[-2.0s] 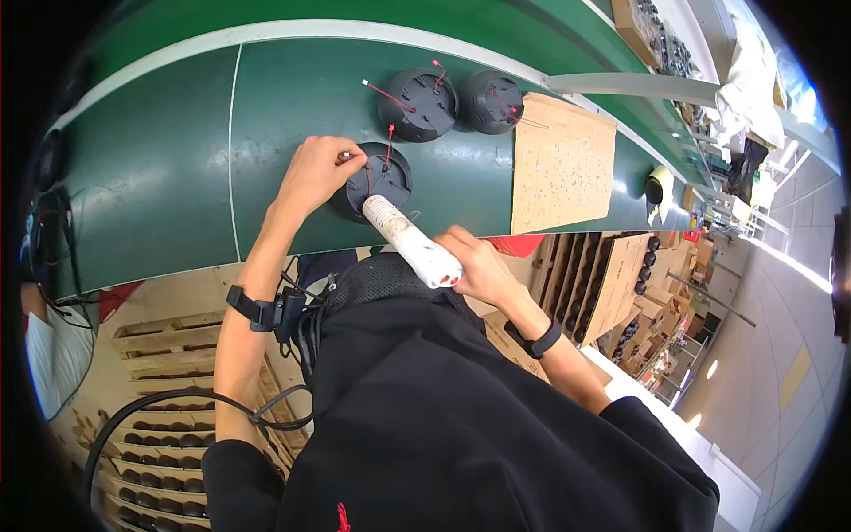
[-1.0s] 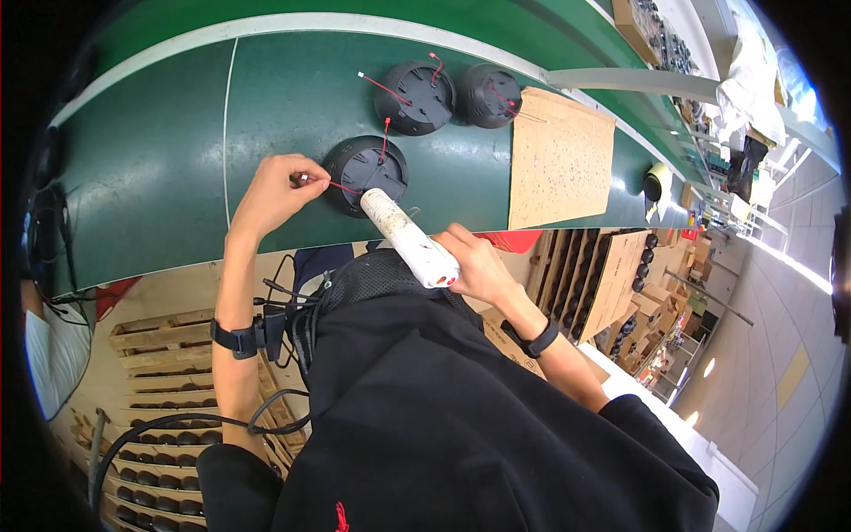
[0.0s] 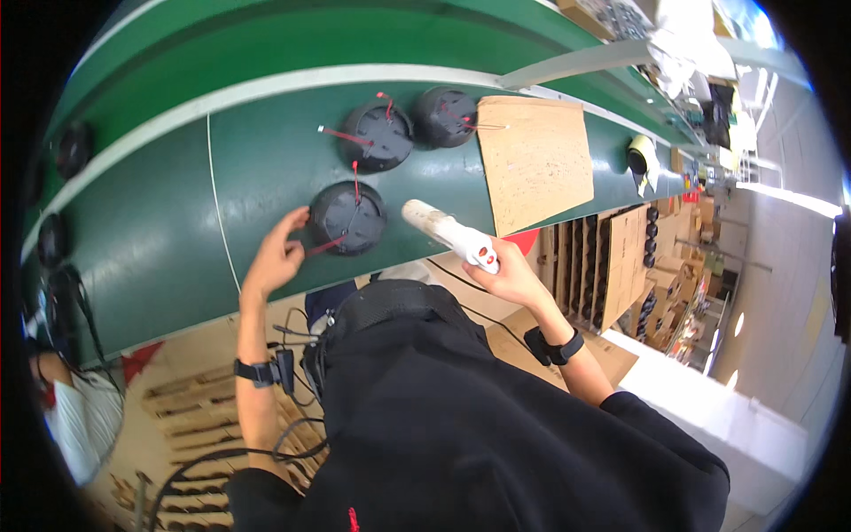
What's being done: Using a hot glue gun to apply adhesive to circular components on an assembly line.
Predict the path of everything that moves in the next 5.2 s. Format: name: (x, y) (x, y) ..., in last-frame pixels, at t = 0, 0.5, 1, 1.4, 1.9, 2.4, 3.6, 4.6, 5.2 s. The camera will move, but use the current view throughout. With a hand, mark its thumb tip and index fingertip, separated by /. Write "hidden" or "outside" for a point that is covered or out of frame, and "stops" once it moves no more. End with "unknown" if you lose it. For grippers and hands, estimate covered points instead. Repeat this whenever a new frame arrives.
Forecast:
white hot glue gun: (456, 237) (512, 157) stops
round black housing with red wires: (347, 218) (356, 229) (416, 189) (403, 188) (498, 234) (570, 334) (637, 345) (634, 312) (652, 303)
round black housing with red wires: (378, 136) (378, 136) (378, 136) (370, 145) (358, 132) hidden (624, 268) (646, 276) (651, 279)
left hand: (298, 250)/(305, 208) (343, 270)/(321, 195) (371, 216)/(359, 188) (349, 182)/(368, 102) (346, 167)/(353, 96) (398, 248)/(370, 161) (611, 268)/(624, 253) (639, 275)/(651, 266) (612, 263)/(622, 248)
right hand: (469, 268)/(465, 249) (507, 182)/(521, 167) (465, 209)/(478, 169) (396, 228)/(417, 152) (477, 269)/(521, 211) (551, 336)/(569, 335) (620, 341)/(619, 354) (619, 302)/(617, 316) (633, 293)/(633, 306)

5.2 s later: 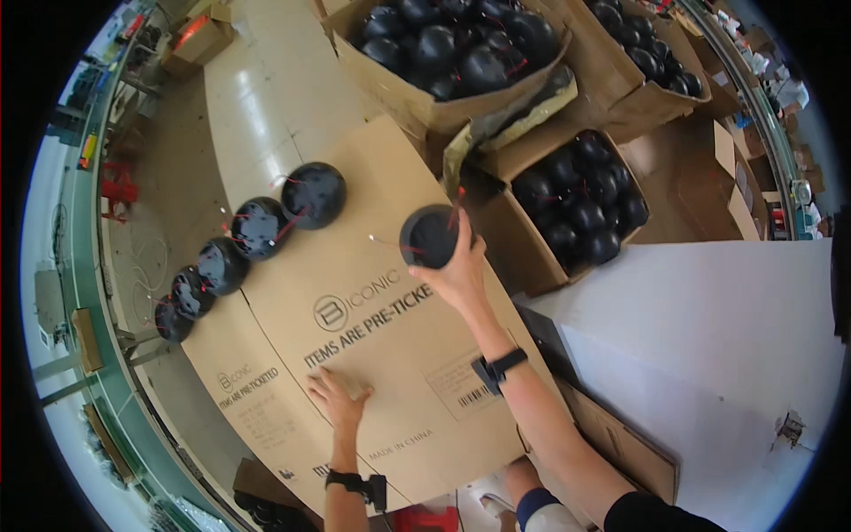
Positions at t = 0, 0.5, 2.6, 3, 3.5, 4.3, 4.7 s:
round black housing with red wires: (432, 238) (381, 145) hidden (374, 166) stops
round black housing with red wires: hidden hidden hidden hidden outside (198, 353) (199, 360)
left hand: (371, 392)/(315, 368) (383, 385)/(328, 362) outside outside outside (212, 351)/(179, 356) (311, 427)/(265, 410)
right hand: (416, 264)/(468, 204) (373, 183)/(430, 131) outside outside (360, 450)/(360, 441) (415, 383)/(423, 357) (413, 387)/(422, 361)

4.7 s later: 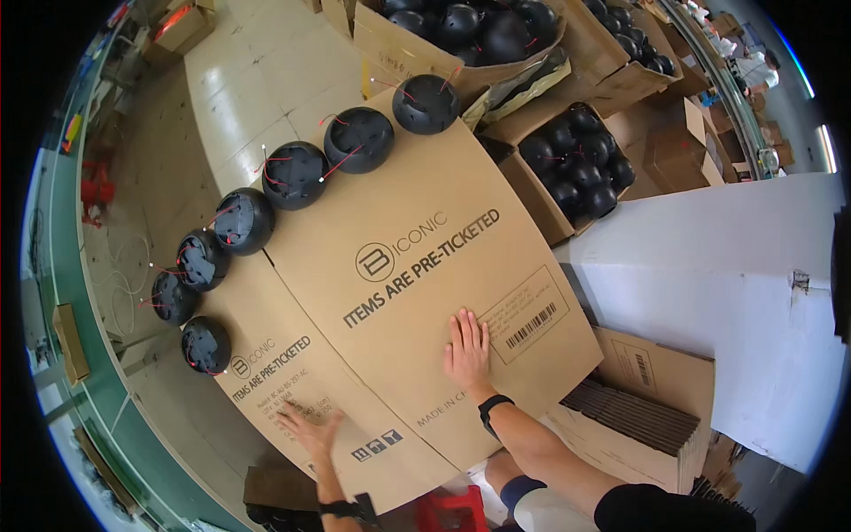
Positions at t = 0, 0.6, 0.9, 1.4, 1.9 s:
left hand: (333, 415)/(278, 403) (409, 418)/(389, 404) outside/(463, 525) (595, 515)/(594, 511) (576, 510)/(573, 506)
right hand: (447, 346)/(453, 317) (464, 319)/(464, 291) (490, 375)/(491, 373) (474, 501)/(471, 498) (497, 522)/(494, 516)

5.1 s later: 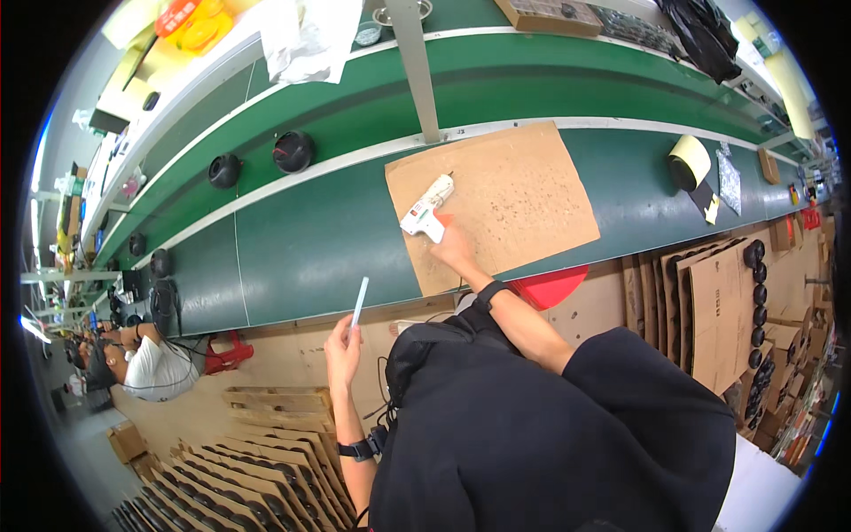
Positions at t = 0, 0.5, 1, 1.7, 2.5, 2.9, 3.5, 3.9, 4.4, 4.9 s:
white hot glue gun: (425, 211) (437, 208) (464, 205) (455, 200) (469, 197) (461, 194) (470, 211) (430, 229) (395, 246) (388, 246)
long white glue stick: (356, 313) (367, 289) (403, 264) (369, 256) (590, 198) (596, 251) (607, 265) (584, 265) (503, 336) (475, 334)
round black housing with red wires: (293, 152) (293, 152) (293, 152) (293, 152) (293, 152) (325, 144) (391, 228) (401, 236) stops
left hand: (357, 326)/(354, 318) (383, 274)/(378, 257) (398, 267)/(403, 268) (399, 239)/(390, 208) (315, 227)/(307, 218) (345, 154)/(317, 124) (409, 259)/(377, 221) (402, 237)/(400, 225) (397, 212)/(397, 217) (394, 213)/(393, 221)
right hand: (431, 248)/(448, 230) (459, 250)/(474, 199) (482, 247)/(487, 201) (466, 236)/(478, 193) (480, 249)/(477, 235) (479, 246)/(483, 238) (488, 262)/(491, 243) (470, 271)/(466, 253) (445, 279)/(443, 263) (436, 283)/(439, 265)

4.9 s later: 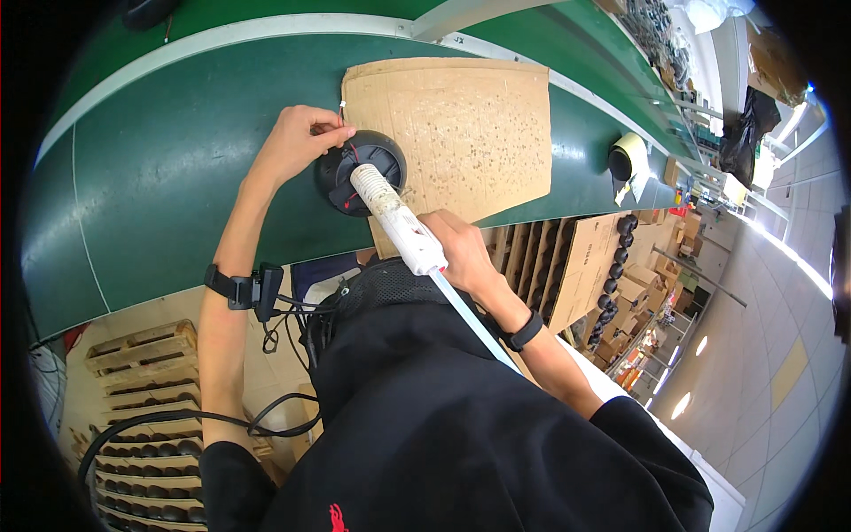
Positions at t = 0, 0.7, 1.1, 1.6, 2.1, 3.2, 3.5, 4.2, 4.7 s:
white hot glue gun: (399, 222) (406, 218) (414, 216) (445, 224) (429, 236) (436, 228) (441, 220) (498, 198) (487, 210)
long white glue stick: (483, 330) (494, 326) (522, 330) (560, 324) (517, 339) (535, 331) (550, 329) (600, 289) (569, 293)
round black housing with red wires: (362, 173) (362, 173) (362, 173) (362, 173) (362, 173) (362, 173) (362, 173) (356, 166) (153, 119)
left hand: (352, 130)/(340, 139) (328, 173)/(331, 170) (324, 196)/(322, 187) (351, 193)/(343, 188) (369, 174)/(361, 172) (344, 223)/(343, 218) (341, 221)/(341, 216) (340, 214)/(326, 130) (166, 153)/(117, 130)
right hand: (415, 252)/(420, 227) (421, 249)/(425, 228) (434, 247)/(431, 228) (454, 254)/(454, 239) (444, 266)/(446, 248) (459, 264)/(456, 246) (460, 254)/(456, 238) (485, 231)/(480, 207) (465, 239)/(463, 223)

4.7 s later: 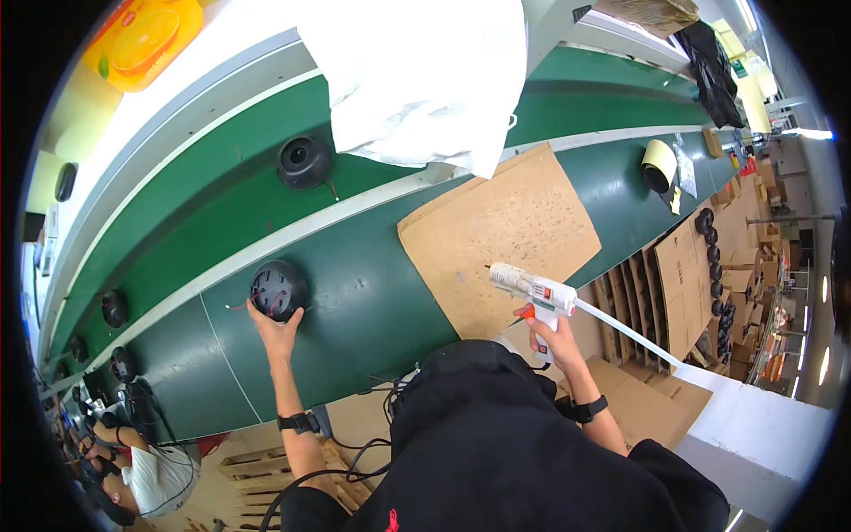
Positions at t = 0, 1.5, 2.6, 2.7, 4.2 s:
white hot glue gun: (539, 293) (510, 265) (486, 292) (487, 297) (436, 343)
long white glue stick: (628, 331) (614, 269) (589, 356) (588, 360) (516, 394)
round black housing with red wires: (304, 161) (389, 312) (391, 314) (392, 314) (403, 319)
left hand: (296, 310)/(249, 298) (369, 325)/(357, 301) (391, 332)/(386, 318) (388, 331)/(380, 319) (384, 308)/(383, 310)
right hand: (529, 320)/(525, 309) (514, 293)/(510, 280) (494, 324)/(489, 307) (494, 327)/(488, 308) (453, 351)/(455, 339)

